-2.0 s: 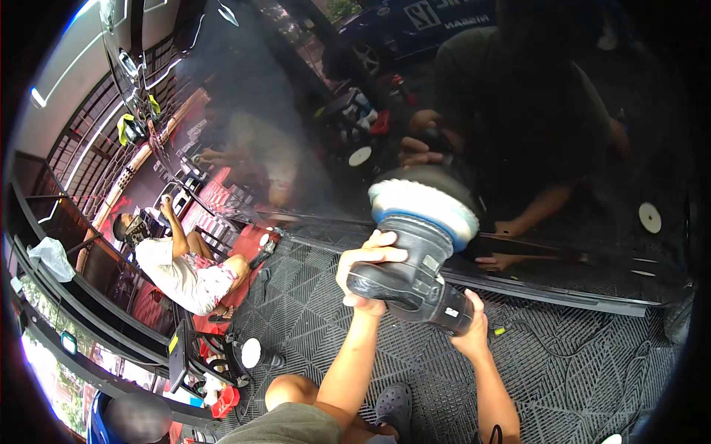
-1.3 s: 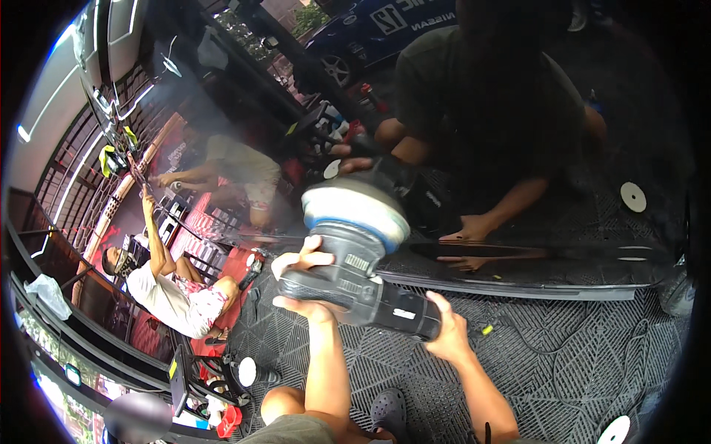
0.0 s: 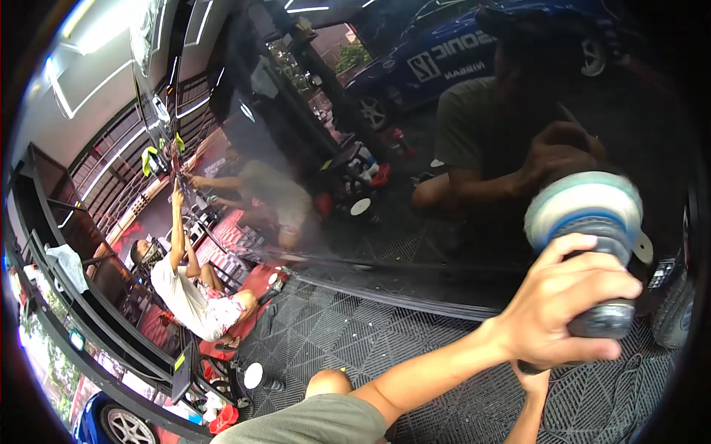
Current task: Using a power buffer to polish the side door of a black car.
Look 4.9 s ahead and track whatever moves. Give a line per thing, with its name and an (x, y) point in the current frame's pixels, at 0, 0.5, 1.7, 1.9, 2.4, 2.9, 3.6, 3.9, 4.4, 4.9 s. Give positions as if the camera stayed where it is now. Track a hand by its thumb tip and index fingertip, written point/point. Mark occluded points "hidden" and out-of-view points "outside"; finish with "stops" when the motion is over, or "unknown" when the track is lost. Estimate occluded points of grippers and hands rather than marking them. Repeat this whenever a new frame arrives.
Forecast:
black power buffer with white pad: (585, 251) (379, 268) (600, 240) (647, 248) (529, 224) (328, 243) (528, 257) (661, 227) (655, 159) (426, 178)
left hand: (604, 368)/(626, 285) (297, 297)/(340, 255) (646, 327)/(662, 253) unknown
right hand: (511, 362)/(524, 348) (421, 344)/(441, 307) (543, 366)/(584, 316) (559, 368)/(588, 328) (506, 353)/(544, 305) (405, 338)/(419, 284) (583, 380)/(605, 311) (635, 379)/(664, 309) (644, 363)/(672, 297) (517, 357)/(544, 264)

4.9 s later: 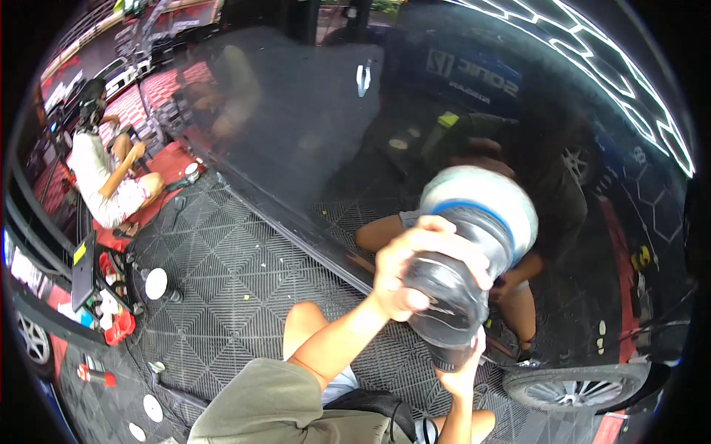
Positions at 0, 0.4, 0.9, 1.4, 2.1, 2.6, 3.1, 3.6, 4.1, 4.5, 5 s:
black power buffer with white pad: (463, 264) (369, 225) (574, 326) (603, 320) (410, 203) (627, 304) (647, 316) (515, 183) (559, 190) (654, 309) (656, 358)
left hand: (419, 311)/(454, 246) (271, 208)/(314, 155) (600, 397)/(623, 343) (628, 382)/(652, 341) (281, 145)/(346, 85) unknown
right hand: (435, 368)/(475, 325) (396, 337)/(427, 290) (507, 407)/(548, 365) (512, 404)/(536, 382) (420, 342)/(458, 291) (507, 393)/(556, 364) (520, 399)/(548, 371) (431, 330)/(502, 287) (455, 344)/(527, 288) (529, 389)/(596, 350) (542, 400)/(569, 379)

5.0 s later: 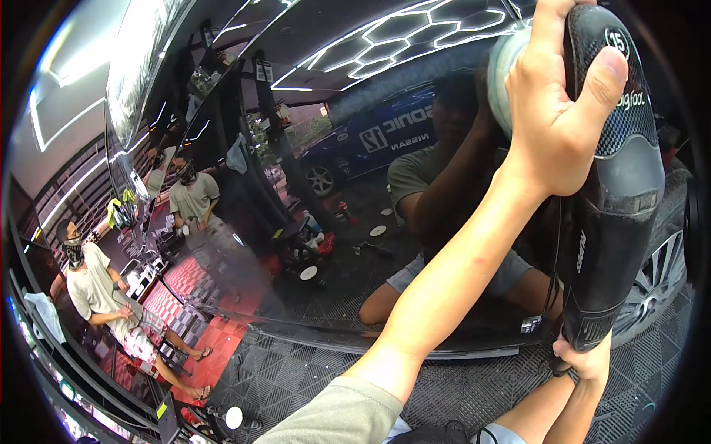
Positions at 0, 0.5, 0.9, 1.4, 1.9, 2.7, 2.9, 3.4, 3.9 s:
black power buffer with white pad: (609, 172) (403, 181) (270, 225) (221, 238) (212, 238) (267, 210) (306, 201) (508, 159) (518, 176)
right hand: (554, 349)/(580, 303) (469, 345)/(521, 259) (380, 341)/(390, 266) (311, 324)/(298, 264) (287, 318)/(265, 260) (375, 345)/(375, 261) (410, 342)/(424, 258) (512, 350)/(566, 253) (493, 359)/(553, 276)

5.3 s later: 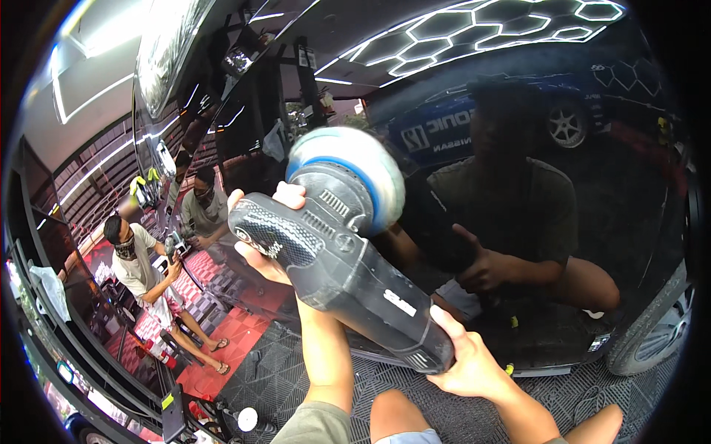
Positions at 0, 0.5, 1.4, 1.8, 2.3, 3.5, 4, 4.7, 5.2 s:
black power buffer with white pad: (339, 246) (535, 235) (627, 230) (408, 258) (342, 277) (612, 262) (603, 271) (381, 298) (424, 307)
left hand: (230, 254)/(233, 187) (456, 250)/(460, 113) (671, 253)/(671, 151) (304, 285)/(323, 196) (264, 292)/(278, 233) (654, 287)/(651, 189) (633, 300)/(645, 222) (319, 312)/(319, 257) (375, 338)/(362, 275)
right hand: (425, 369)/(432, 304) (535, 386)/(579, 316) (563, 378)/(593, 337) (449, 375)/(484, 326) (403, 371)/(425, 318) (555, 391)/(594, 330) (551, 394)/(587, 342) (430, 376)/(456, 329) (467, 388)/(493, 338)

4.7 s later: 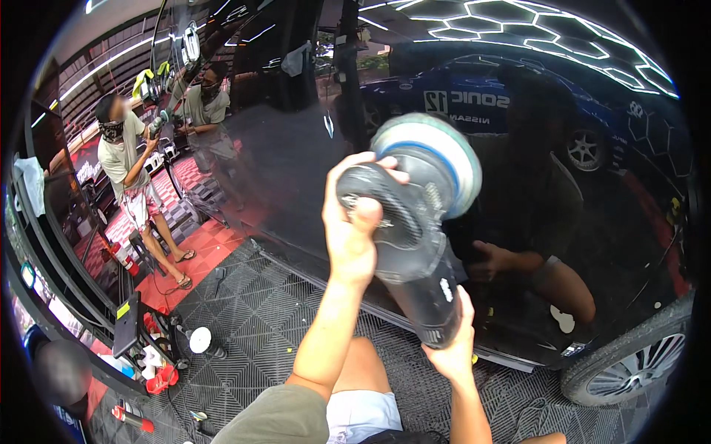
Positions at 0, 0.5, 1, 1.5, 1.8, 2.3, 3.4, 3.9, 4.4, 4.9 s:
black power buffer with white pad: (413, 222) (450, 247) (595, 281) (624, 302) (542, 274) (406, 251) (587, 304) (613, 327) (506, 296) (367, 262)
left hand: (373, 205)/(369, 151) (430, 254)/(414, 185) (636, 323)/(638, 263) (654, 338)/(664, 291) (563, 311)/(562, 259) (361, 254)/(369, 204) (612, 352)/(628, 306) (633, 370)/(648, 334) (514, 346)/(524, 300) (318, 272)/(340, 225)
right hand: (422, 328)/(463, 284) (451, 352)/(491, 306) (522, 388)/(559, 346) (536, 391)/(547, 381) (493, 378)/(527, 349) (414, 348)/(448, 306) (501, 386)/(514, 370) (511, 402)/(530, 383) (453, 369)/(465, 360) (380, 343)/(411, 307)

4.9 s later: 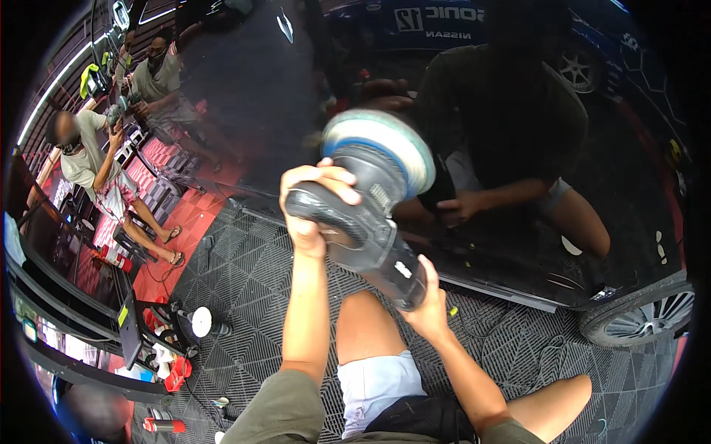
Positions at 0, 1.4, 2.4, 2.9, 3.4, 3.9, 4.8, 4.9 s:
black power buffer with white pad: (364, 206) (613, 275) (407, 238) (395, 255) (475, 277) (518, 285) (540, 290) (529, 287)
left hand: (297, 238)/(320, 163) (644, 338)/(659, 304) (385, 275)/(389, 227) (367, 281)/(378, 248) (497, 325)/(498, 288) (556, 340)/(555, 304) (574, 347)/(583, 326) (569, 343)/(576, 319)
right hand: (394, 300)/(425, 252) (529, 348)/(547, 319) (420, 312)/(444, 274) (423, 316)/(439, 285) (468, 335)/(486, 306) (484, 343)/(504, 315) (485, 333)/(495, 320) (477, 334)/(487, 319)

